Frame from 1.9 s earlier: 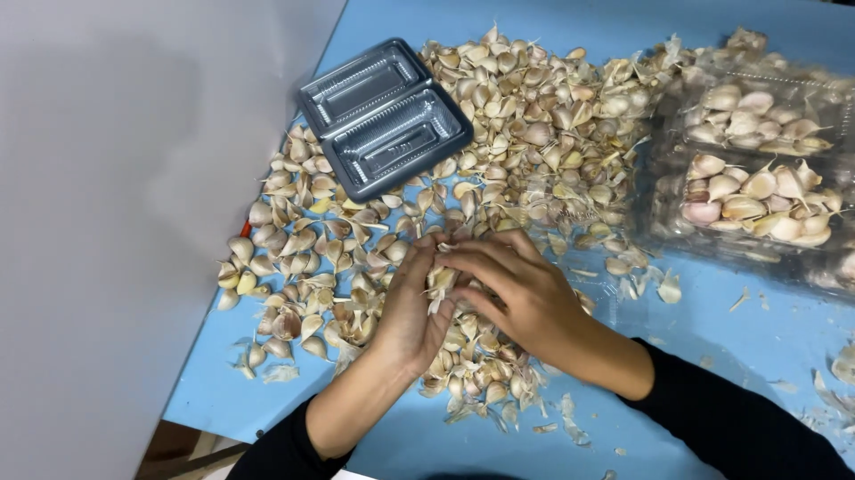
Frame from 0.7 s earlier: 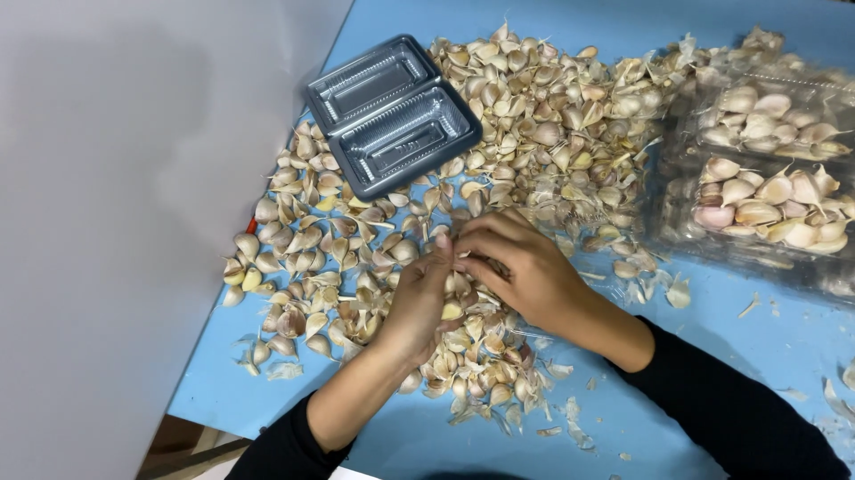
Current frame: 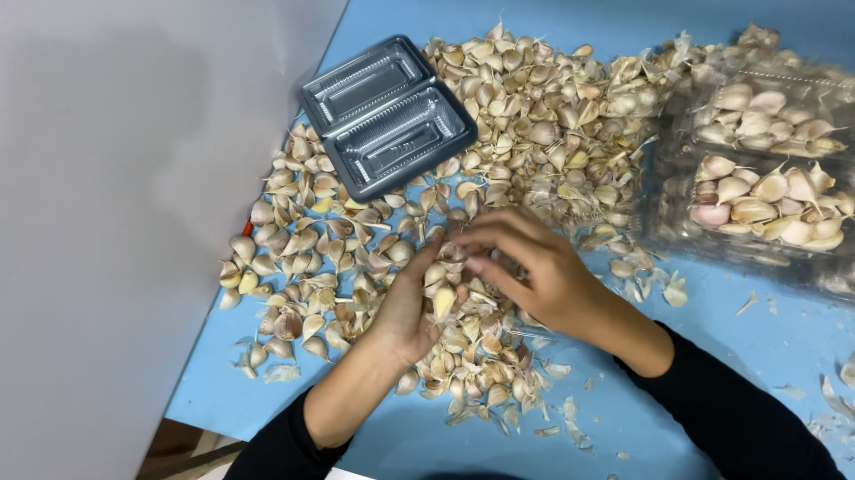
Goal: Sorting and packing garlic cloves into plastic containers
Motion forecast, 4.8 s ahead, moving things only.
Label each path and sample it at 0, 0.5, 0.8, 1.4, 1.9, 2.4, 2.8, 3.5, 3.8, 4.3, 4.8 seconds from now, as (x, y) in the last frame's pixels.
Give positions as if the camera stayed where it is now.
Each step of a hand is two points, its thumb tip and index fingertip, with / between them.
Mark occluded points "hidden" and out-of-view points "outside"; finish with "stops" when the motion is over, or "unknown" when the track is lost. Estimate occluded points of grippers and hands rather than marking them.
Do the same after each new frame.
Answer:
handful of garlic cloves: (444, 281) (451, 285) (451, 284) (463, 287) (459, 284) (437, 265) (425, 271) (432, 268) (444, 266) (444, 264) (481, 253)
left hand: (441, 235)/(466, 242) (454, 237)/(471, 252) (451, 232)/(469, 248) (454, 239)/(494, 249) (467, 254)/(486, 254) (447, 253)/(438, 200) (416, 228)/(438, 233) (414, 219)/(463, 238) (425, 217)/(448, 260) (433, 238)/(454, 223) (429, 248)/(434, 190)
right hand: (472, 263)/(453, 236) (476, 260)/(464, 250) (469, 269)/(462, 244) (490, 286)/(460, 258) (480, 254)/(462, 246) (493, 226)/(472, 216) (481, 229)/(469, 221) (462, 229)/(438, 225) (442, 280)/(435, 238) (470, 233)/(461, 226) (476, 215)/(462, 233)

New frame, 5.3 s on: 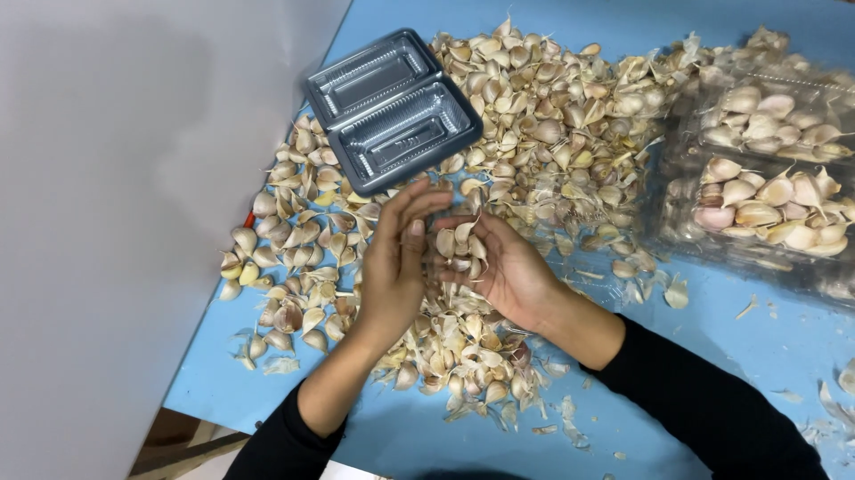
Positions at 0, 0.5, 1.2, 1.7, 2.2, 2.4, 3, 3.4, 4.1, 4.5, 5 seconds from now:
handful of garlic cloves: (461, 248) (476, 234) (486, 296) (595, 348) (555, 312) (542, 317) (530, 309) (541, 323) (542, 350) (542, 339) (536, 334)
slender garlic clove: hidden hidden hidden (613, 335) (639, 283) (614, 295) (596, 298) (586, 290) hidden hidden hidden
pale garlic clove: hidden hidden hidden hidden hidden (561, 291) (543, 291) (557, 310) (567, 327) (615, 302) (605, 296)
left hand: (419, 227)/(426, 178) (425, 233)/(456, 212) (471, 253)/(518, 282) (620, 296)/(614, 362) (564, 281)/(595, 294) (551, 304)/(585, 286) (531, 267)/(559, 293) (551, 285)/(570, 312) (571, 336)/(563, 355) (570, 313)/(566, 335) (557, 300)/(559, 324)
right hand: (479, 208)/(443, 223) (507, 211)/(461, 205) (560, 273)/(540, 243) (614, 357)/(623, 323) (651, 304)/(643, 276) (626, 316)/(615, 295) (611, 304)/(606, 304) (613, 298)/(597, 291) (581, 345)/(566, 317) (641, 301)/(631, 292) (610, 302)/(612, 296)

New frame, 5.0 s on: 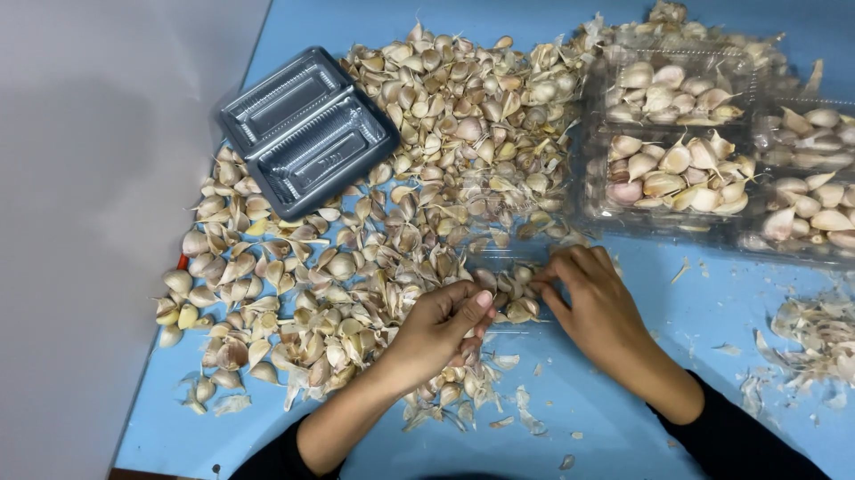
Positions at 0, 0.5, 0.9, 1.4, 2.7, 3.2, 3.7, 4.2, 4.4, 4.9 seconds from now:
handful of garlic cloves: (468, 331) (468, 330) (469, 329) (461, 321) (468, 315) (469, 316) (471, 327) (463, 321) (457, 317) (422, 303)
pinkish garlic clove: hidden hidden hidden (475, 302) (484, 292) (488, 292) (497, 306) (500, 303) (520, 287) (529, 287)
left hand: (482, 294)/(490, 317) (484, 295)/(491, 317) (484, 295)/(493, 317) (467, 300)/(492, 292) (473, 289)/(490, 285) (475, 284)/(492, 289) (484, 293)/(504, 295) (499, 307)/(505, 292) (485, 303)/(500, 286) (416, 267)/(432, 257)
right hand: (543, 286)/(544, 281) (547, 283)/(542, 273) (548, 280)/(540, 279) (544, 277)/(533, 267) (536, 275)/(531, 263) (538, 274)/(530, 266) (516, 303)/(510, 284) (520, 310)/(516, 280) (537, 294)/(524, 261) (538, 287)/(535, 274)

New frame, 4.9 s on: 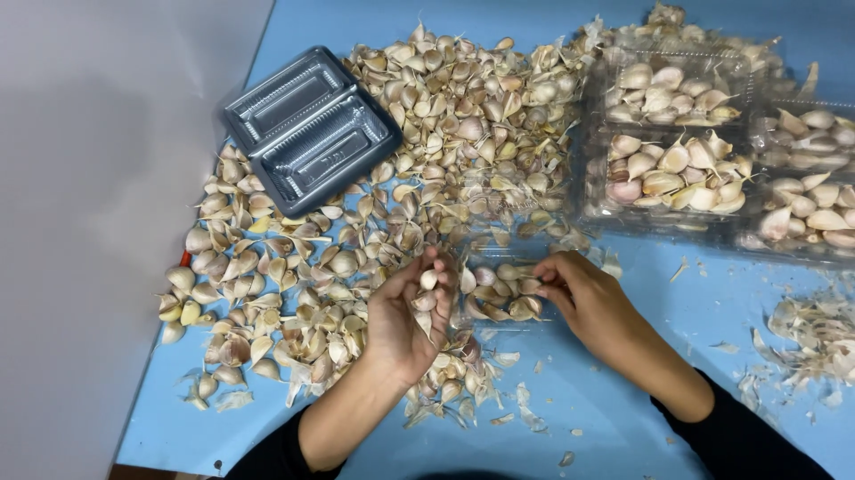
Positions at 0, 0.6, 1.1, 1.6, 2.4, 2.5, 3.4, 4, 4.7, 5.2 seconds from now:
handful of garlic cloves: (425, 300) (430, 296) (460, 323) (472, 311) hidden hidden hidden hidden hidden hidden
small garlic clove: hidden hidden hidden hidden (539, 288) (548, 288) (549, 306) (554, 311) (553, 306) hidden
left hand: (419, 264)/(435, 254) (420, 264)/(451, 238) (444, 273)/(504, 273) (452, 286)/(493, 281) (450, 281)/(489, 276) (446, 279)/(485, 273) (442, 276)/(481, 272) (447, 278)/(484, 273) (446, 279)/(487, 274) (446, 274)/(501, 268)
right hand: (540, 285)/(537, 272) (537, 286)/(535, 269) (456, 368)/(436, 335) (477, 365)/(449, 354) (540, 295)/(535, 280) (552, 296)/(547, 283) (559, 312)/(549, 302) (561, 317)/(555, 305) (560, 318)/(545, 302) (548, 301)/(543, 284)

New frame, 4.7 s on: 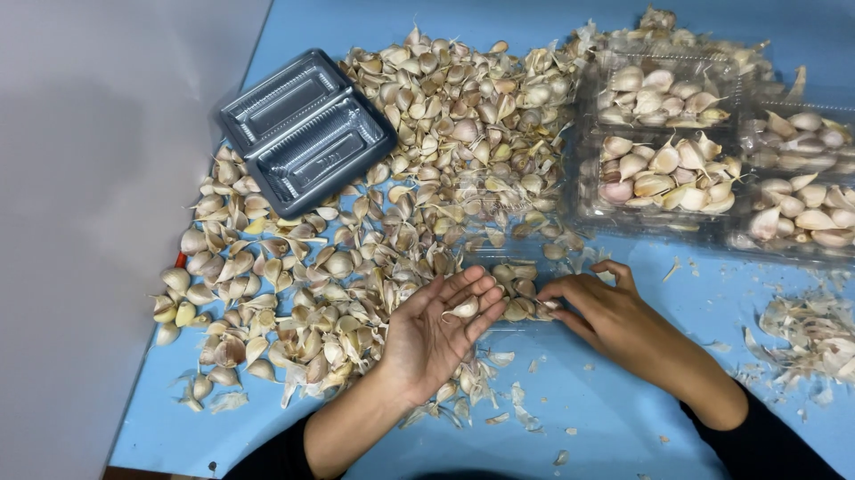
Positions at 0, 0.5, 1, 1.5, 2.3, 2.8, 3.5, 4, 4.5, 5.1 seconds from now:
stack of empty plastic clamshell containers: (306, 133) (306, 133) (306, 133) (306, 133) (306, 133) (306, 133) (289, 132) stops
white pointed garlic clove: (464, 308) (470, 307) (502, 301) (546, 287) (546, 293) hidden hidden hidden hidden hidden
left hand: (442, 279)/(482, 274) (441, 274)/(495, 268) (445, 282)/(508, 274) (415, 260)/(476, 247) (377, 257)/(381, 247) (412, 291)/(416, 263) (346, 244)/(328, 195) (328, 258)/(317, 182) (333, 260)/(326, 184) (334, 263)/(331, 185)
right hand: (554, 318)/(540, 302) (542, 300)/(537, 283) (510, 320)/(495, 293) (547, 294)/(549, 290) (552, 294)/(547, 287) (532, 275)/(519, 253) (394, 205)/(378, 180) (384, 142)/(381, 119) (421, 77)/(413, 41) (422, 106)/(405, 122)

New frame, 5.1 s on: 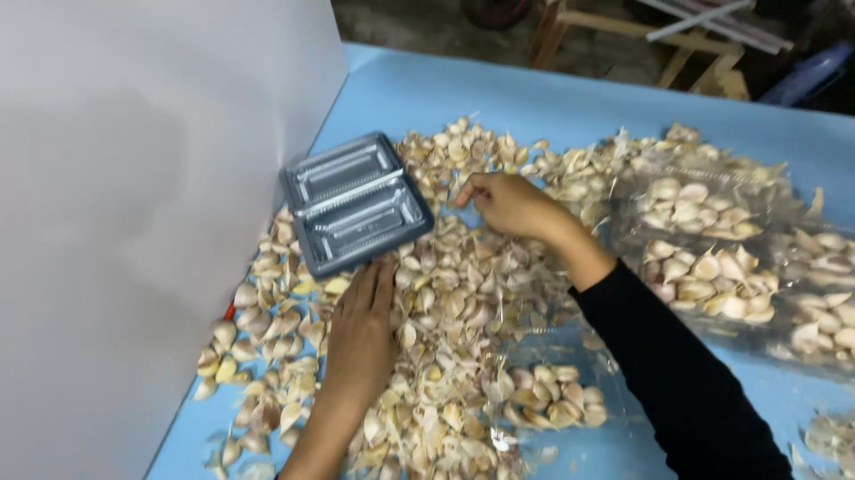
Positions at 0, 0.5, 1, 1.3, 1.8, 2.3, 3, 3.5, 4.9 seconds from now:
handful of garlic cloves: hidden hidden hidden (401, 294) (413, 317) (435, 324) (386, 325) (385, 294) (416, 352)
left hand: (377, 332)/(388, 259) (390, 310)/(390, 264) (379, 332)/(386, 264) (375, 315)/(379, 261) (382, 304)/(400, 274) (467, 376)/(470, 321) (355, 321)/(367, 286) (339, 308)/(364, 272) (388, 317)/(417, 309)
right hand: (477, 197)/(458, 208) (400, 146)/(395, 137) (426, 254)/(432, 233) (391, 333)/(399, 273) (418, 347)/(386, 297) (548, 299)/(548, 291) (407, 368)/(381, 307) (401, 301)/(373, 280) (478, 322)/(426, 302)

